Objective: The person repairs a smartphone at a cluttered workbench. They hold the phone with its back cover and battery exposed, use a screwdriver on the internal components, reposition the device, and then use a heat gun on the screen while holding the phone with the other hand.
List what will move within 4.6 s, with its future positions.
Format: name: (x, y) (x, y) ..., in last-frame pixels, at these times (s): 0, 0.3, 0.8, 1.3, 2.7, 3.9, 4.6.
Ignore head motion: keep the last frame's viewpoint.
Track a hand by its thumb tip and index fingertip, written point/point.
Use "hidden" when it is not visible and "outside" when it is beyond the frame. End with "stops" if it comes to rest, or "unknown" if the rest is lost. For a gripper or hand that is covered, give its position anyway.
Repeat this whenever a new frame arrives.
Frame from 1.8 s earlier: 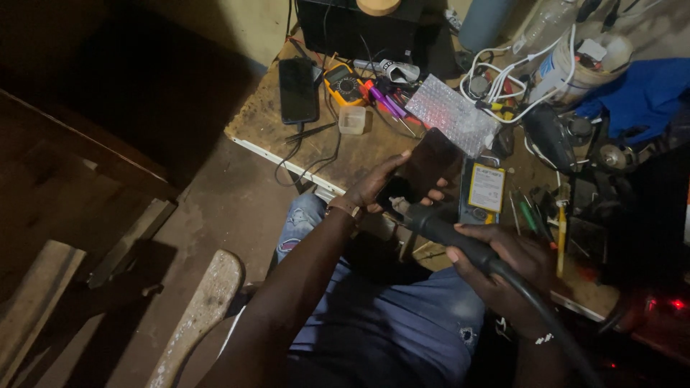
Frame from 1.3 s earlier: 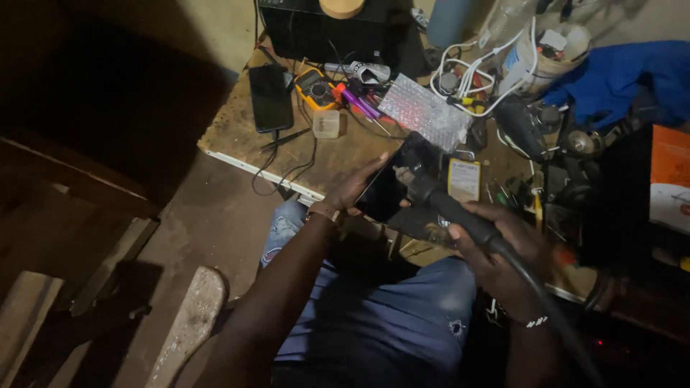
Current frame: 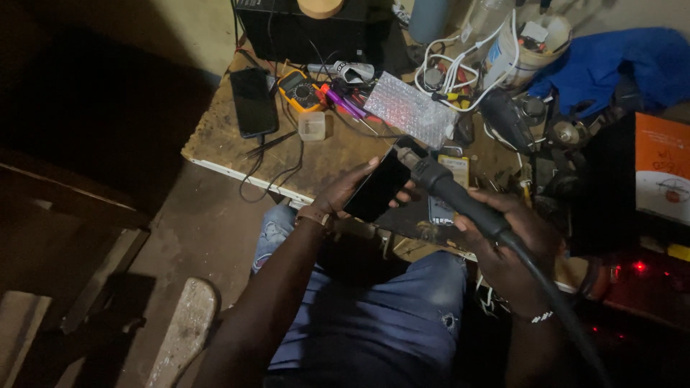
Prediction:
black smartphone screen: (384, 181) (388, 178) (390, 169) (390, 165) (389, 170) (382, 168) (383, 165)
black heat gun with hose: (453, 195) (441, 208) (418, 229) (433, 215) (430, 223) (417, 230) (403, 231)
left hand: (381, 159)/(408, 171) (379, 163)/(402, 171) (379, 155)/(397, 158) (383, 164)/(399, 154) (373, 149)/(380, 154) (373, 146)/(407, 161) (370, 145)/(406, 155)
right hand: (464, 216)/(478, 192) (447, 228)/(457, 204) (419, 253)/(427, 226) (439, 238)/(449, 215) (431, 235)/(437, 216) (424, 236)/(427, 221) (409, 246)/(411, 225)

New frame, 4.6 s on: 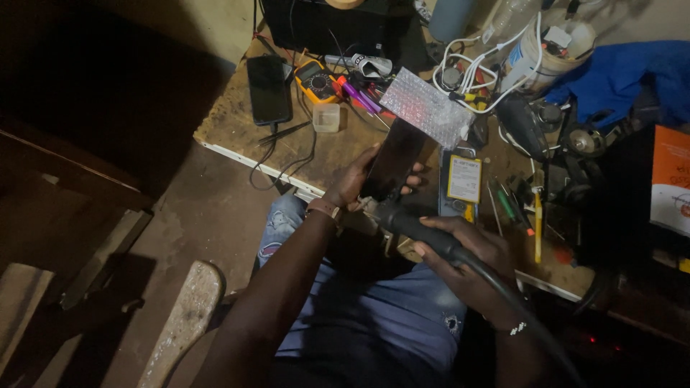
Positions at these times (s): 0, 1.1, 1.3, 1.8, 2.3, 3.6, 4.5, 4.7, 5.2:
black heat gun with hose: (414, 228) (459, 213) (467, 202) (487, 183) (484, 179) (449, 211) (426, 228) (428, 226) (448, 206)
left hand: (382, 141)/(418, 154) (377, 149)/(398, 154) (393, 151)/(408, 149) (387, 144)/(418, 159) (389, 149)/(419, 160) (391, 155)/(407, 158) (391, 149)/(422, 162) (390, 148)/(420, 154) (390, 153)/(402, 148)
right hand: (419, 243)/(422, 223) (463, 221)/(467, 203) (472, 212)/(479, 198) (496, 199)/(509, 184) (489, 200)/(512, 182) (461, 233)/(472, 213) (433, 251)/(440, 227) (435, 248)/(443, 224) (457, 225)/(467, 204)

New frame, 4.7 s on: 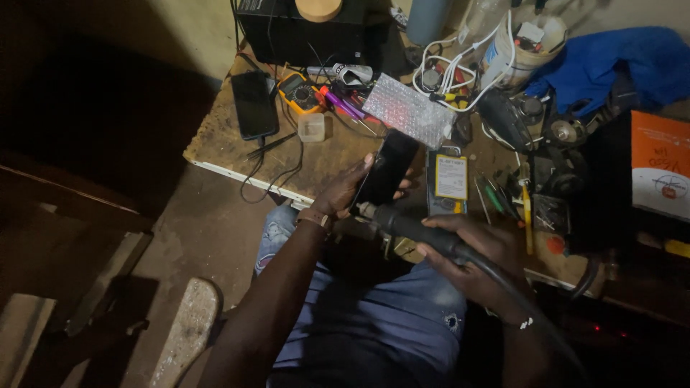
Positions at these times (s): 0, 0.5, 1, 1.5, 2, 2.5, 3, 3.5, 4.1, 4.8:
black heat gun with hose: (412, 230) (430, 208) (441, 192) (448, 184) (444, 184) (451, 183) (464, 185) (466, 184) (463, 188) (444, 205)
left hand: (372, 156)/(403, 159) (374, 160)/(387, 155) (375, 164)/(395, 163) (374, 162)/(395, 162) (373, 162)/(393, 163) (374, 162)/(395, 161) (370, 160)/(394, 159) (369, 159)/(394, 158) (366, 160)/(393, 162) (362, 152)/(383, 157)
right hand: (421, 250)/(427, 226) (440, 226)/(447, 206) (451, 215)/(462, 194) (460, 208)/(469, 187) (455, 211)/(465, 190) (459, 207)/(470, 187) (468, 201)/(481, 181) (473, 200)/(487, 181) (471, 204)/(482, 187) (447, 218)/(454, 200)

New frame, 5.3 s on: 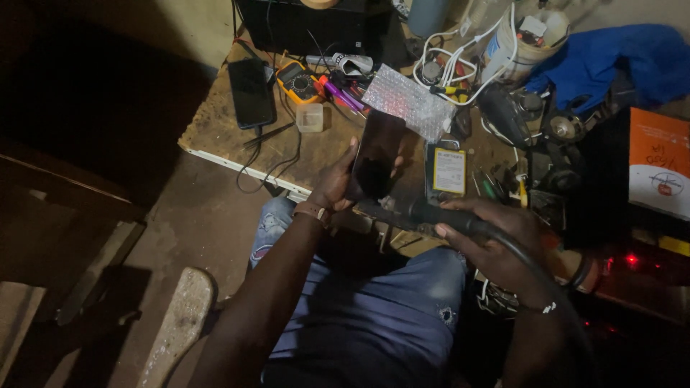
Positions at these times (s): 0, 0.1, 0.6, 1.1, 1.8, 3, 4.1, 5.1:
black heat gun with hose: (433, 216) (431, 217) (415, 217) (407, 218) (414, 205) (437, 178) (460, 174) (467, 175)
left hand: (364, 137)/(388, 144) (366, 134)/(392, 145) (377, 131)/(386, 154) (372, 134)/(387, 149) (363, 143)/(385, 148) (369, 149)/(394, 150) (366, 146)/(395, 149) (362, 146)/(395, 145)
right hand: (442, 218)/(441, 202) (441, 219)/(439, 202) (429, 227)/(429, 206) (419, 230)/(419, 208) (425, 223)/(426, 197) (452, 202)/(460, 185) (465, 197)/(478, 178) (471, 195)/(483, 177)

